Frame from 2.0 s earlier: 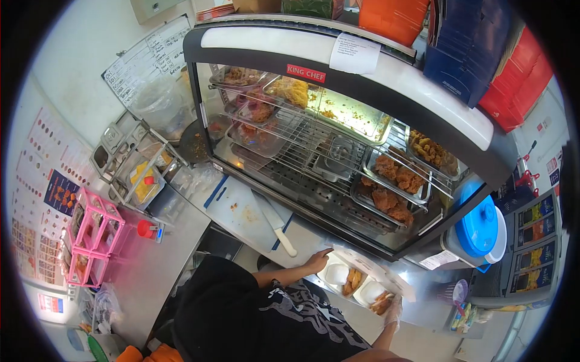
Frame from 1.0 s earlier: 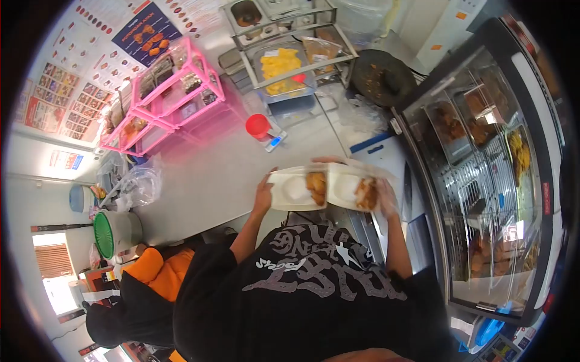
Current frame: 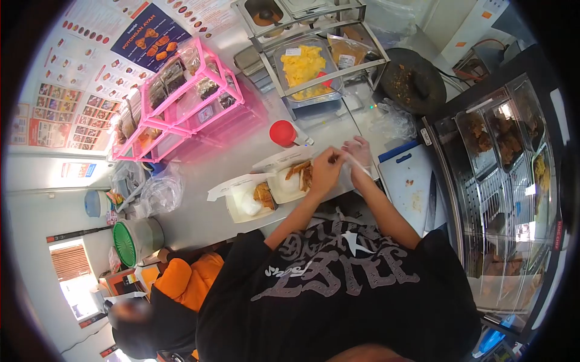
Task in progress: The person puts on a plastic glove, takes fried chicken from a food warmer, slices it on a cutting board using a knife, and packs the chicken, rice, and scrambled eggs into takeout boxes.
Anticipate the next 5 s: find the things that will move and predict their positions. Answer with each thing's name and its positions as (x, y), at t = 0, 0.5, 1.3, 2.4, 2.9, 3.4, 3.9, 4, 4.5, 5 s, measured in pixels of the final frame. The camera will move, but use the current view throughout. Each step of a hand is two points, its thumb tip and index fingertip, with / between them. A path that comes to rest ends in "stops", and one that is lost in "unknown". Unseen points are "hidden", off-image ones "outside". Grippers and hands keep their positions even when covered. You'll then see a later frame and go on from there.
small red scoop: (324, 80) (324, 80) (333, 70) (307, 70) (306, 69) (305, 75) (303, 81) (301, 82) (295, 82) (302, 89)
clear plastic glove: (360, 157) (282, 144) (333, 114) hidden hidden hidden hidden hidden hidden hidden
left hand: (346, 158)/(344, 157) (258, 127)/(256, 122) (347, 113)/(332, 106) (308, 90)/(295, 80) (308, 90)/(290, 83) (305, 88)/(288, 85) (310, 104)/(290, 91) stops
right hand: (351, 142)/(351, 139) (355, 141)/(351, 138) (345, 92)/(343, 88) (318, 84)/(318, 82) (318, 83)/(319, 83) (323, 90)/(319, 91) (319, 88)/(321, 88) (318, 89)/(320, 89) (314, 89)/(311, 91) (325, 92)/(319, 92)

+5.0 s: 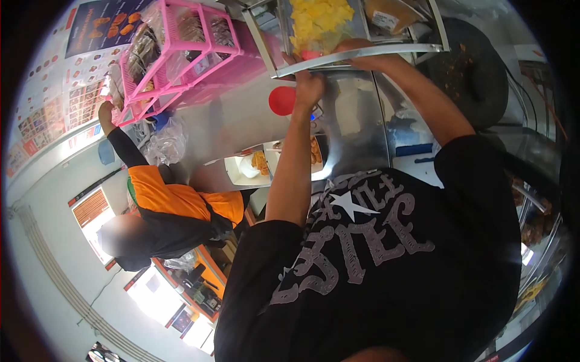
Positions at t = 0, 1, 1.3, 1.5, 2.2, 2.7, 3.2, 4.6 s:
small red scoop: (311, 55) (317, 55) (324, 54) (323, 54) (317, 53) (322, 51) (341, 45) (273, 166)
left hand: (321, 72)/(295, 50) (340, 74)/(299, 57) (350, 80)/(317, 57) (343, 80)/(317, 54) (344, 84)/(323, 52) (338, 75)/(315, 45) (335, 77)/(314, 45) (278, 188)/(267, 178)
right hand: (345, 62)/(336, 59) (345, 60)/(340, 61) (346, 51)/(348, 60) (345, 54)/(344, 58) (342, 60)/(347, 68) (343, 63)/(348, 69) (364, 53)/(361, 52) (292, 177)/(283, 170)

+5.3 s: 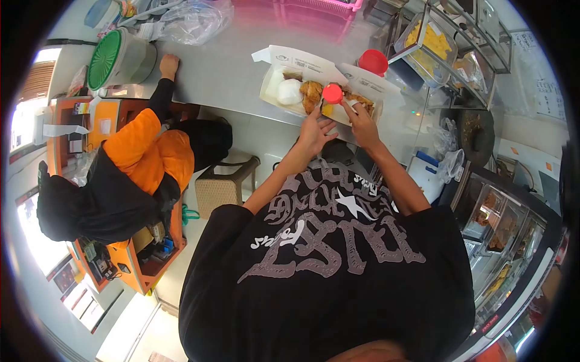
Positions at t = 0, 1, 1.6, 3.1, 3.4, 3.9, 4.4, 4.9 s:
small red scoop: (333, 93) (330, 96) (337, 98) (435, 49) (418, 46) (423, 45) (433, 48) (432, 67)
left hand: (317, 107)/(321, 112) (325, 113)/(330, 114) (328, 113)/(334, 113) (425, 86)/(418, 57) (424, 87)/(418, 58) (423, 85)/(417, 57) (427, 80)/(420, 56) (427, 78)/(419, 56)
right hand: (354, 120)/(344, 101) (350, 114)/(343, 101) (352, 113)/(347, 104) (432, 64)/(432, 65) (427, 64)/(427, 67) (431, 64)/(430, 64) (436, 64)/(436, 66) (444, 77)/(439, 73)

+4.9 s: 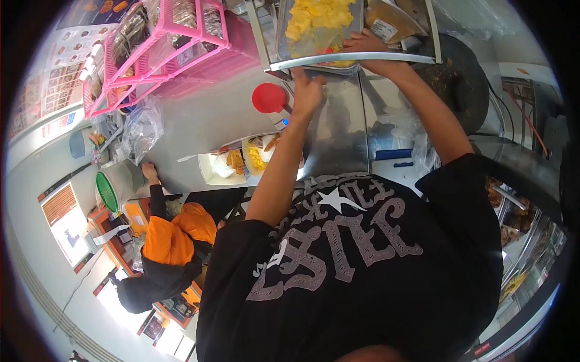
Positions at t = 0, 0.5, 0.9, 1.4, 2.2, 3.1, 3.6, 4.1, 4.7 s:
small red scoop: (330, 53) (335, 60) (320, 49) (310, 50) hidden (318, 52) (321, 50) (324, 48) (353, 65)
left hand: (323, 80)/(303, 56) (345, 77)/(312, 48) (341, 74)/(305, 46) (338, 75)/(290, 50) (331, 79)/(302, 40) (338, 92)/(305, 60) (339, 81)/(306, 45) (335, 83)/(306, 45) (332, 117)/(308, 84)
right hand: (353, 55)/(344, 53) (354, 64)/(347, 55) (339, 62)/(338, 58) (326, 54)/(333, 66) (335, 54)/(337, 61) (341, 58)/(336, 54) (335, 56)/(335, 60) (346, 60)/(351, 64) (371, 91)/(372, 89)

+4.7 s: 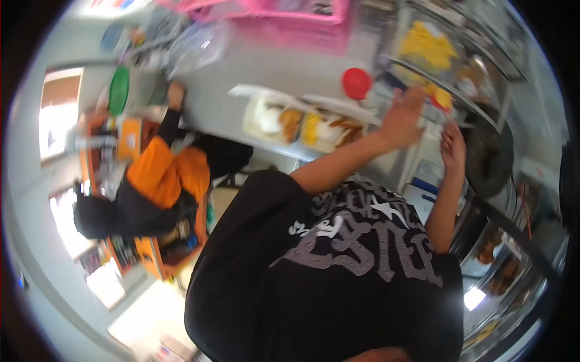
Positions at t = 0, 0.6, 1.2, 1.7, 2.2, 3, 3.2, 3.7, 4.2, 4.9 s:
small red scoop: (440, 100) (281, 114) (255, 116) (255, 118) (252, 121) (433, 75) (429, 66) stops
left hand: (422, 127)/(421, 92) (230, 121)/(234, 114) (219, 103)/(248, 99) (221, 103)/(250, 101) (221, 101)/(250, 99) (232, 101)/(250, 100) (230, 112)/(243, 108) (238, 124)/(246, 121) stops
right hand: (448, 126)/(450, 124) (294, 126)/(292, 121) (267, 130)/(254, 119) (263, 136)/(257, 124) (258, 138)/(255, 127) (423, 96)/(433, 87) (433, 116)/(441, 97) (531, 85)/(532, 85) (519, 95)/(518, 94) (535, 93)/(535, 85)

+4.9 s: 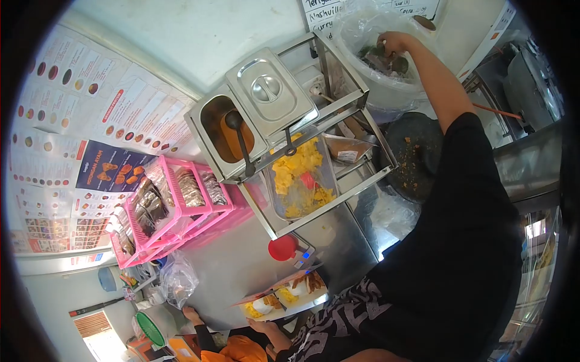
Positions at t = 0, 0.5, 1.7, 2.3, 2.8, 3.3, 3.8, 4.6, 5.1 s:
small green sauce packet: (384, 51) hidden (288, 279) (288, 279) (288, 279) hidden hidden hidden hidden
small green sauce packet: hidden hidden hidden hidden (410, 22) (219, 332) hidden hidden hidden
white paper order slip: hidden hidden hidden hidden hidden hidden hidden (477, 315) (343, 289)
left hand: (247, 318)/(248, 313) (247, 317)/(245, 313) (265, 321)/(265, 316) (273, 315)/(277, 307) (274, 319)/(279, 308) (283, 338)/(285, 328) (281, 310)/(285, 302) (302, 314)/(302, 309) (311, 334)/(308, 330)
right hand: (388, 54)/(381, 45) (395, 27)/(395, 21) (380, 60)/(383, 55) (379, 46)/(382, 41) (407, 21)/(408, 22) (231, 330)/(226, 320) unknown

